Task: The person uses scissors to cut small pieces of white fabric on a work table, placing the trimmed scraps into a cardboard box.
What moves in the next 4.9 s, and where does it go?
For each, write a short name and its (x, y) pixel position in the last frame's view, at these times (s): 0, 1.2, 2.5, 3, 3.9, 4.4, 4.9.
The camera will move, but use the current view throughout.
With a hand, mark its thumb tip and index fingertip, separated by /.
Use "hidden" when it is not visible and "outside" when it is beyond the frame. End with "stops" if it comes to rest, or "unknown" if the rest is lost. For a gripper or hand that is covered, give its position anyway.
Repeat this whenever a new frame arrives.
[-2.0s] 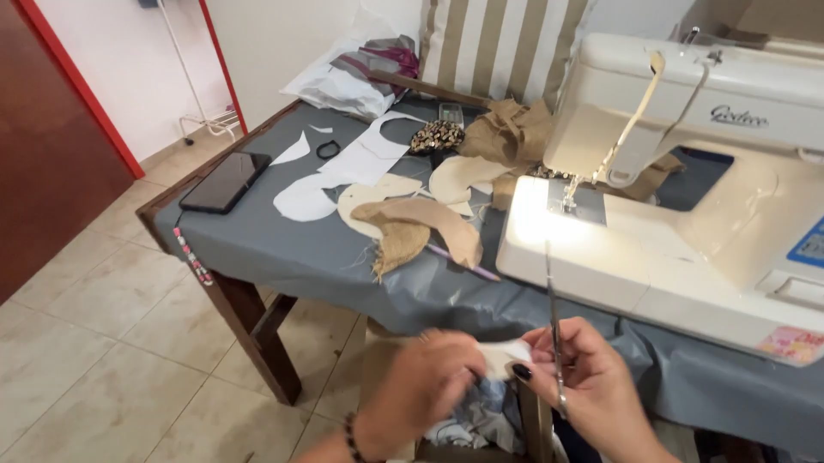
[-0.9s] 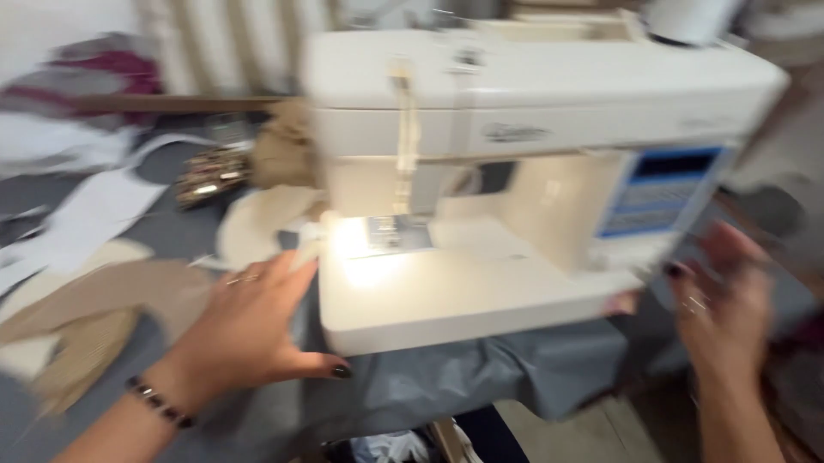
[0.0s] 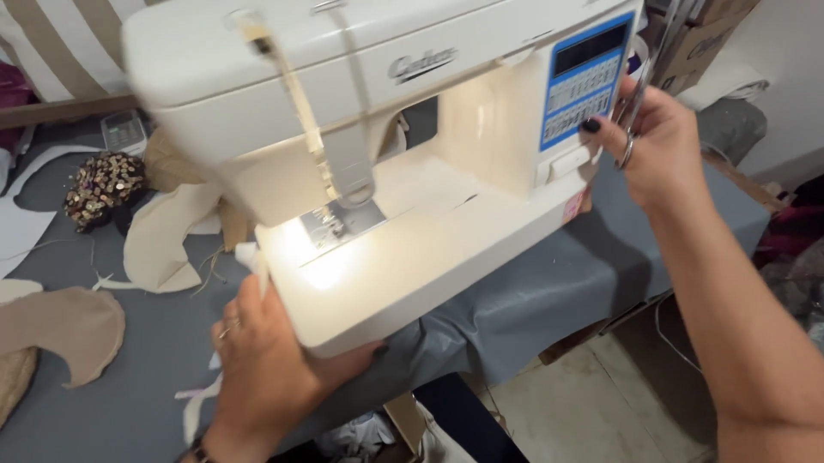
metal scissors: (640, 103) (576, 349) (359, 248) (295, 364) (260, 363) stops
bunch of white and cream fabric scraps: (242, 289) outside (196, 317) (61, 324) (113, 427) (137, 416) (130, 419)
white sewing machine: (393, 161) (474, 113) stops
black sequined fabric piece: (103, 189) (103, 189) (103, 189) (103, 189) (103, 189) (95, 195) (33, 180)
left hand: (376, 348)/(274, 272) outside (229, 311)/(230, 314) (60, 320)/(92, 312) (176, 429)/(188, 403) (194, 419)/(209, 387) (187, 420)/(192, 391)
right hand: (591, 121)/(593, 94) (614, 331)/(574, 313) (369, 328)/(370, 319) (370, 354)/(321, 346) (204, 295)/(219, 290) (79, 155)/(79, 160) (62, 169)/(60, 168)

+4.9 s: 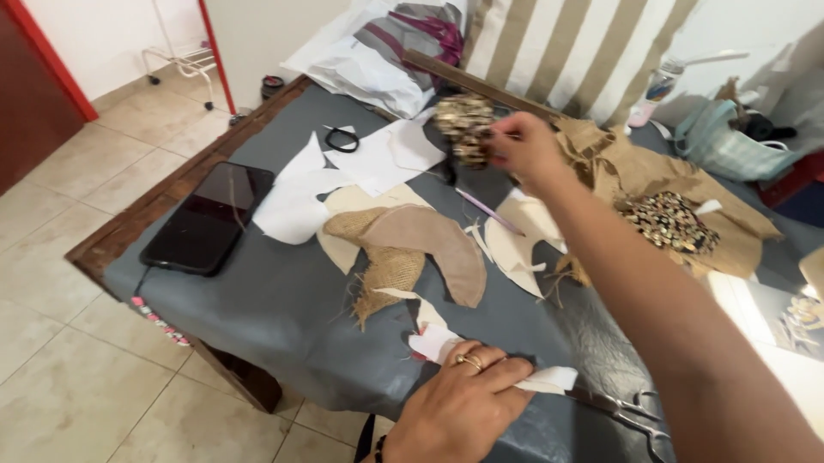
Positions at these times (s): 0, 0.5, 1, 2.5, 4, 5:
black sequined fabric piece: (465, 129) (416, 169) stops
cream crescent fabric piece: (518, 234) (517, 233) (519, 86) (620, 128) (625, 159) (625, 159)
large burlap cloth: (624, 193) (624, 193) (624, 193) (633, 203) (637, 214) (637, 214)
folded white sheet: hidden hidden (532, 217) (532, 217) (591, 126) (508, 229)
tan crescent fabric piece: (431, 237) (431, 237) (431, 237) (431, 237) (431, 237) (467, 153)
right hand: (490, 134)/(494, 134) (530, 222)/(504, 194) (566, 76)/(571, 93) (662, 156)/(638, 153) (636, 72)/(628, 78) (535, 126)/(519, 118)

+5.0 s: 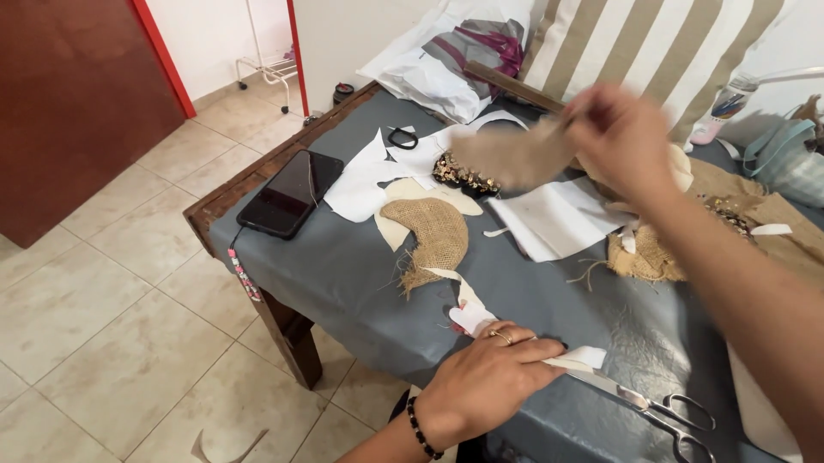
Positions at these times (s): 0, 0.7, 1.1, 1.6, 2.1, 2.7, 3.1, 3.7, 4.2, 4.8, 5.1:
metal scissors: (637, 403) (637, 403) (637, 403) (637, 403) (635, 403) (751, 422) (686, 388) (678, 403) (677, 400) (685, 411) (685, 412)
bunch of white and cream fabric scraps: (505, 337) (510, 340) (454, 260) (512, 412) (565, 299) (583, 302) (602, 342) (581, 348) (588, 358) stops
tan crescent fabric piece: (515, 152) (556, 206) stops
left hand: (553, 381)/(565, 367) (558, 382)/(569, 372) (481, 303)/(478, 276) (505, 452)/(529, 450) (584, 305)/(569, 281) (603, 301)/(601, 298) (627, 347)/(628, 340) (602, 342)/(603, 336) (598, 350)/(613, 347) (589, 348)/(608, 348) (595, 349)/(617, 349)
right hand: (582, 128)/(566, 120) (587, 290)/(588, 274) (686, 409)/(650, 366) outside (696, 447)/(678, 413) outside/(692, 458) (669, 434)/(682, 450) (660, 445)/outside (665, 444)/(684, 461) outside (672, 457)/outside

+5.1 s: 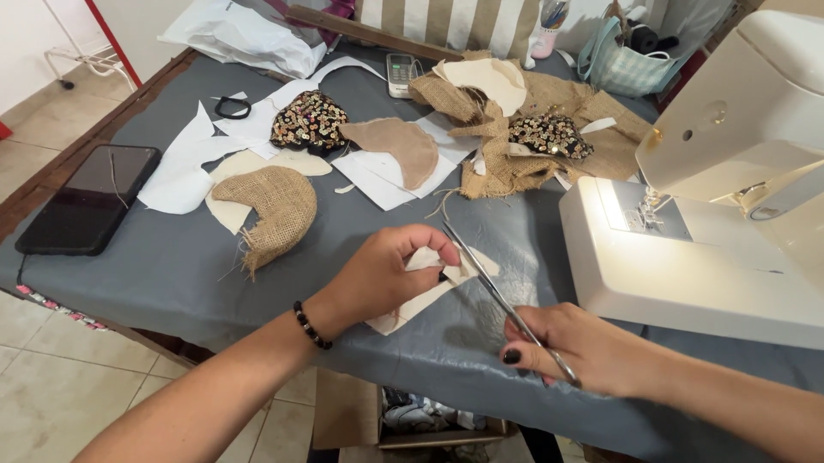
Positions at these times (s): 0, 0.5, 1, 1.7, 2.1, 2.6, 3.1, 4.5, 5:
metal scissors: (506, 306) (503, 304) (508, 292) (535, 156) (603, 139) (579, 140) (555, 141) (553, 194) (547, 332)
bunch of white and cream fabric scraps: (430, 283) (429, 286) (418, 281) (443, 249) (485, 217) (623, 128) (445, 237) (473, 261) (433, 251)
left hand: (436, 272)/(453, 267) (438, 277)/(456, 274) (428, 274)/(441, 268) (425, 279)/(418, 226) (424, 282)/(411, 252) (344, 250)/(349, 231) (477, 282)/(434, 132) (486, 291)/(463, 210) (430, 251)/(427, 267)
right hand: (506, 348)/(536, 357) (499, 349)/(516, 366) (510, 331)/(532, 352) (482, 220)/(494, 205) (523, 201)/(532, 206) (702, 116)/(702, 113) (491, 220)/(498, 207) (492, 250)/(503, 240) (553, 392)/(537, 377)

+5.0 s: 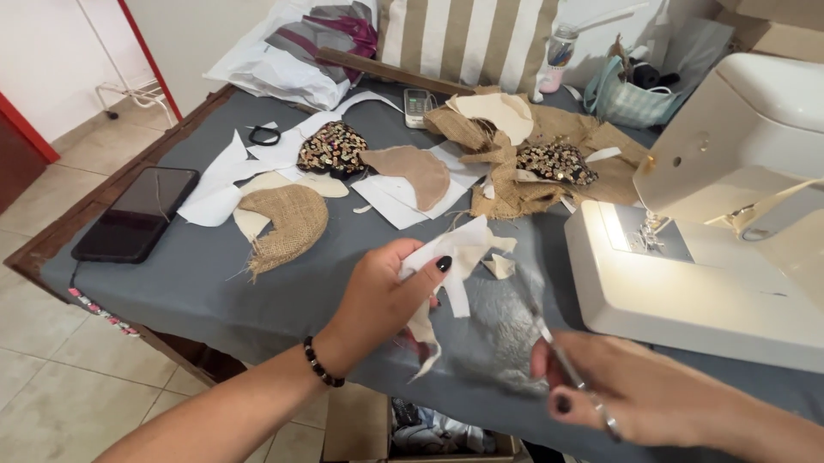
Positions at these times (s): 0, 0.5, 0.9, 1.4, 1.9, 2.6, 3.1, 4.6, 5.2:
metal scissors: (551, 341) (508, 321) (510, 329) (511, 334) (516, 331) (515, 355) (515, 351) (511, 332) (505, 325)
bunch of white and cream fabric scraps: (444, 264) (448, 288) (447, 297) (455, 305) (439, 307) (449, 323) (461, 330) (464, 314) (460, 320)
left hand: (441, 263)/(439, 279) (452, 285)/(437, 306) (448, 291)/(444, 306) (454, 300)/(456, 312) (448, 299)/(444, 314) (479, 310)/(455, 338) (482, 327)/(481, 340) (476, 284)/(473, 285) (463, 293)/(466, 294)
right hand: (556, 394)/(543, 387) (509, 369)/(528, 387) (511, 372)/(533, 390) (514, 379)/(533, 392) (516, 373)/(546, 387) (518, 407)/(546, 403) (521, 403)/(546, 398) (510, 387)/(536, 389) (501, 368)/(527, 379)

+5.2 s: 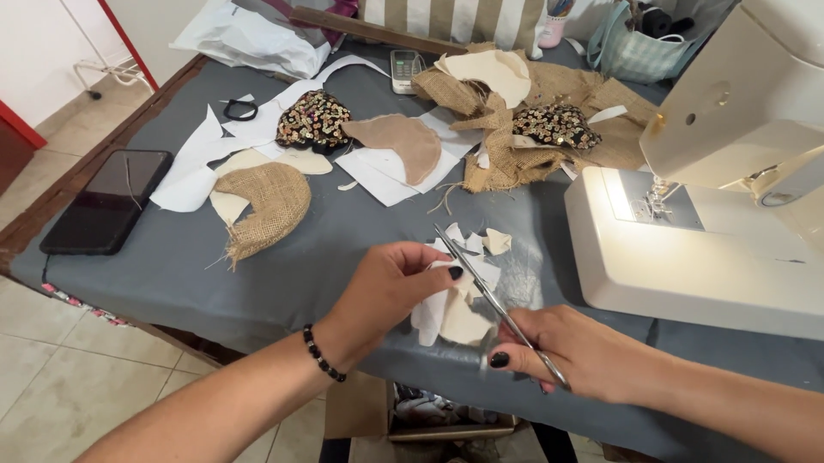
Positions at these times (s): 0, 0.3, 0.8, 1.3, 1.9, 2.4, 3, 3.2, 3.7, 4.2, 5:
metal scissors: (498, 306) (500, 306) (539, 317) (498, 305) (506, 332) (503, 321) (502, 316) (507, 316) (525, 328) (518, 315) (527, 309)
bunch of white and cream fabric scraps: (451, 302) (450, 310) (436, 265) (447, 266) (439, 262) (445, 284) (450, 317) (433, 308) (447, 294) (458, 287) (468, 274)
left hand: (453, 274)/(457, 274) (463, 282)/(463, 284) (418, 233)/(416, 239) (423, 247)/(420, 251) (410, 244)/(408, 249) (425, 268)/(419, 272) (441, 285)/(441, 294) (425, 274)/(425, 279) (449, 284)/(448, 277) (478, 282)/(476, 281) (470, 263)/(469, 260)
right hand: (494, 352)/(523, 361) (502, 362)/(529, 357) (544, 347)/(555, 360) (505, 351)/(508, 374) (519, 385)/(531, 399) (500, 370)/(513, 377) (507, 368)/(531, 373) (507, 369)/(536, 377) (533, 415)/(577, 354) (523, 381)/(563, 330) (537, 359)/(584, 336)

